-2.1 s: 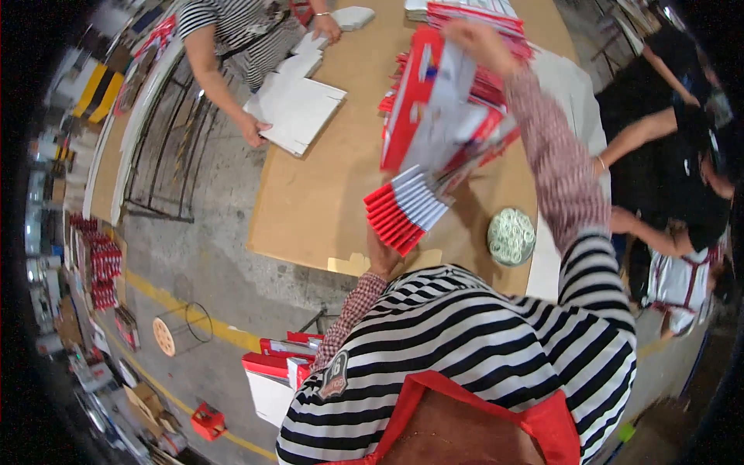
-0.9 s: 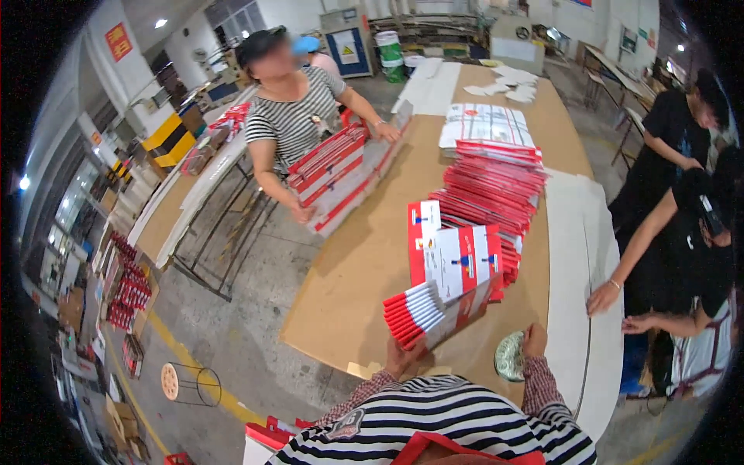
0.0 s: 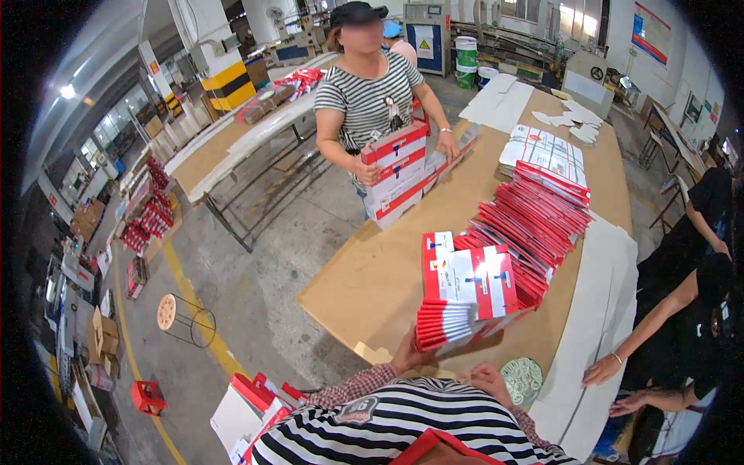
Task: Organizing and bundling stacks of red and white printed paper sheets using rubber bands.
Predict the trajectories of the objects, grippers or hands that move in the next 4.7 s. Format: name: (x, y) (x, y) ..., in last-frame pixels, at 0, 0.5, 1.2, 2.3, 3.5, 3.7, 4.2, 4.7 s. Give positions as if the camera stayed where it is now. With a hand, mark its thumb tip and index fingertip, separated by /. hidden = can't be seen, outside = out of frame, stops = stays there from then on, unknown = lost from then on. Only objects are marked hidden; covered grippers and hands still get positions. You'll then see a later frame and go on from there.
bundle of red and white printed sheets: (456, 324) (449, 329) (445, 346) (453, 328) (424, 377) (422, 379) (426, 364) (418, 371)
pale rubber band: (467, 374) (507, 321) (455, 338) (444, 325) hidden hidden hidden (389, 317)
left hand: (438, 353)/(430, 322) (433, 355)/(432, 336) (429, 366)/(426, 317) (438, 334)/(417, 333) (402, 380)/(392, 386) (404, 382)/(398, 388) (417, 382)/(403, 377) (402, 375)/(400, 377)
right hand: (472, 382)/(473, 373) (497, 342)/(498, 302) (452, 356)/(445, 334) (464, 313)/(463, 301) (387, 319)/(395, 304) (392, 320)/(398, 308) (399, 318)/(401, 307) (446, 294)/(454, 275)

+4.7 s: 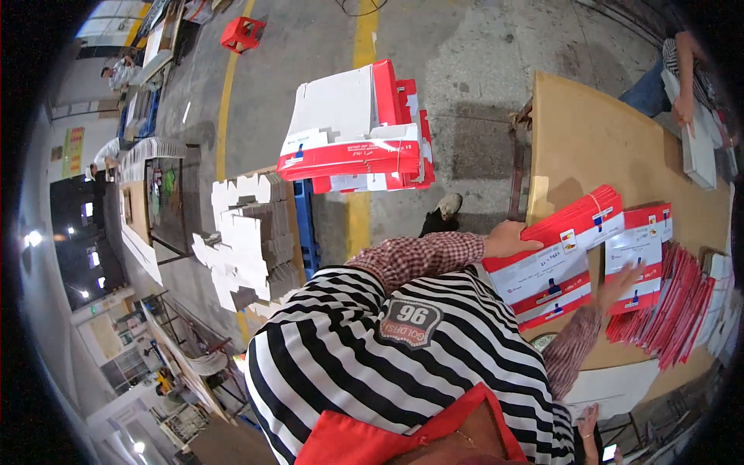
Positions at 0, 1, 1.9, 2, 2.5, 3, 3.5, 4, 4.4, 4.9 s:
bundle of red and white printed sheets: (549, 262) (658, 209) (533, 113) (525, 106) (428, 75) (395, 95) (392, 131) (380, 133) (375, 135) (374, 140)
pale rubber band: (596, 205) (715, 261) outside outside outside (306, 50) (307, 93) (303, 93) (302, 92) hidden
left hand: (540, 249)/(530, 239) (620, 215)/(616, 195) (412, 166)/(414, 140) (410, 168)/(405, 143) (417, 157)/(403, 138) (384, 155)/(376, 170) (400, 173)/(404, 165) (353, 200)/(361, 184) (342, 184)/(344, 183) (332, 182)/(339, 179)
right hand: (628, 261)/(643, 260) (645, 224)/(662, 215) (651, 98)/(610, 79) (642, 79)/(605, 66) (417, 6)/outside (343, 45)/(350, 46) (336, 85)/(342, 89) (337, 88)/(341, 92) (341, 90)/(346, 92) (338, 93)/(349, 82)

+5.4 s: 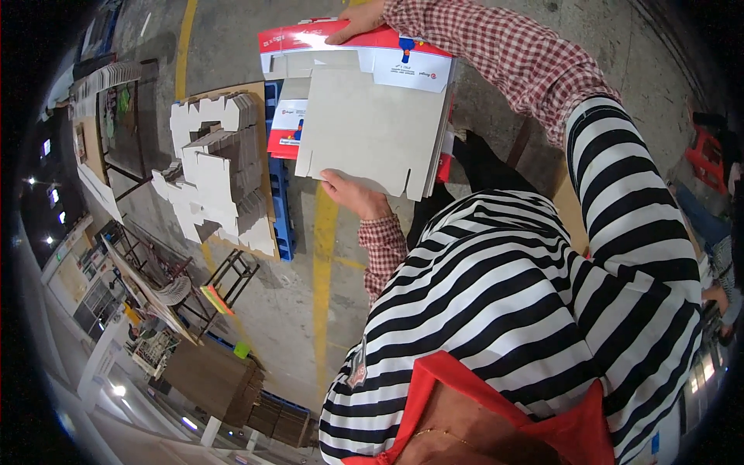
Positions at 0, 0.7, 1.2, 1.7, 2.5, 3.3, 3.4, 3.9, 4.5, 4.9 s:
bundle of red and white printed sheets: (372, 110) (377, 89) (386, 81) (396, 75) (386, 96) (397, 79) stops
red and white printed sheet: hidden hidden hidden hidden hidden hidden hidden (593, 308) (589, 278) (560, 251)
left hand: (325, 165)/(330, 155) (337, 155)/(348, 141) (360, 144)/(366, 138) (371, 133)/(359, 136) (349, 147)/(350, 132) (348, 160)/(357, 154) (370, 166)/(381, 165) outside (625, 255)/(620, 227) (580, 200)/(579, 196)
right hand: (335, 36)/(343, 19) (350, 17)/(357, 9) (379, 4)/outside outside (362, 5)/(374, 5) (463, 113)/(455, 67) (493, 152)/(499, 112) (557, 263)/(582, 277) (554, 274)/(573, 272) (581, 290)/(599, 313)

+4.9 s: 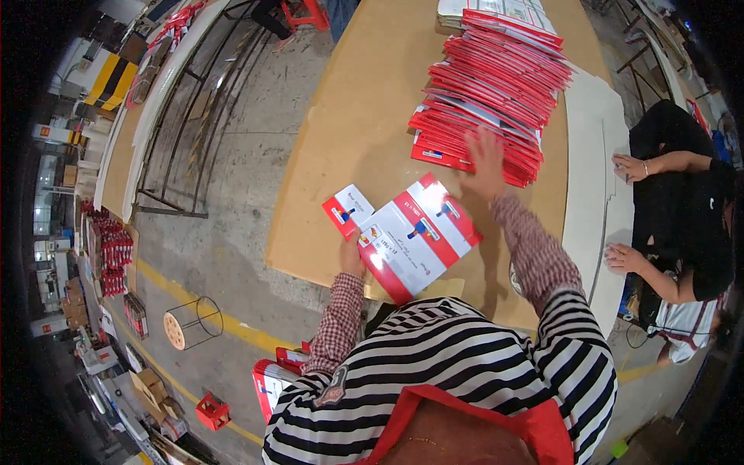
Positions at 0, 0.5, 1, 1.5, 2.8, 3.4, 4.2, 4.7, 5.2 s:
bundle of red and white printed sheets: (479, 126) (479, 126) (468, 97) (422, 224) (418, 247) (420, 247) (417, 242) (407, 229) (397, 232)
left hand: (357, 229)/(359, 224) (358, 231)/(360, 226) (370, 236)/(367, 230) (374, 225)/(362, 226) (429, 271)/(397, 237) (428, 262)/(397, 238) (389, 251)/(400, 233) (415, 264)/(400, 249) (403, 263)/(389, 242)
right hand: (455, 176)/(471, 133) (494, 139)/(490, 99) (488, 109)/(490, 90) (400, 261)/(393, 241) (440, 307)/(435, 267) (433, 288)/(434, 271) (446, 258)/(444, 243) (527, 257)/(533, 253) (524, 251)/(529, 251)

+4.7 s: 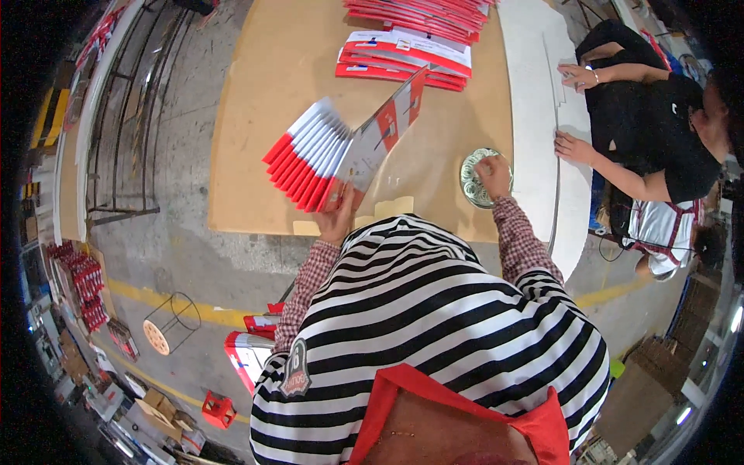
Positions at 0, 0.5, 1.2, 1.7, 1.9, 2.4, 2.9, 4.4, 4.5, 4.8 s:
bundle of red and white printed sheets: (335, 153) (326, 160) (337, 161) (340, 163) (343, 163) (344, 187) (347, 182) (355, 188) (358, 183) (360, 204)
pale rubber band: hidden hidden (416, 205) (428, 197) (446, 158) (355, 161) (356, 162) (288, 138) (296, 131) (291, 124)
left hand: (351, 189)/(332, 176) (339, 191)/(321, 173) (333, 195)/(325, 178) (344, 190)/(342, 183) (340, 191)/(336, 183) (355, 202)/(343, 177) (316, 189)/(322, 139) (353, 229)/(336, 213) (347, 224)/(337, 212) (343, 225)/(337, 232)
right hand: (476, 167)/(482, 164) (471, 162)/(478, 161) (420, 211)/(418, 205) (430, 198)/(425, 185) (446, 158)/(436, 145) (369, 213)/(340, 162) (368, 190)/(352, 177) (296, 109)/(299, 104) (300, 111)/(303, 106) (282, 172)/(274, 144)

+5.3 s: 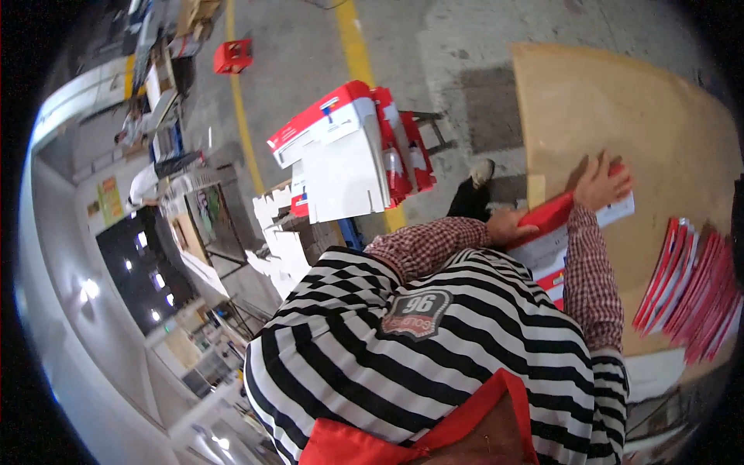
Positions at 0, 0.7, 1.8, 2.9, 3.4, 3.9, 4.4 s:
bundle of red and white printed sheets: (556, 232) (632, 229) (335, 168) (341, 160) (342, 161) (348, 155) (371, 140)
pale rubber band: (666, 202) (688, 204) (255, 127) (272, 121) (276, 123) (283, 116) (300, 100)
left hand: (536, 232)/(532, 211) (552, 247)/(546, 215) (283, 177)/(294, 164) (293, 165)/(305, 157) (293, 168)/(306, 159) (294, 163)/(301, 158) (294, 131)/(311, 124)
right hand: (593, 158)/(606, 150) (643, 285)/(653, 270) (406, 152)/(403, 142) (401, 152)/(403, 137) (407, 149)/(408, 134) (414, 135)/(422, 124) (393, 106)/(401, 103)

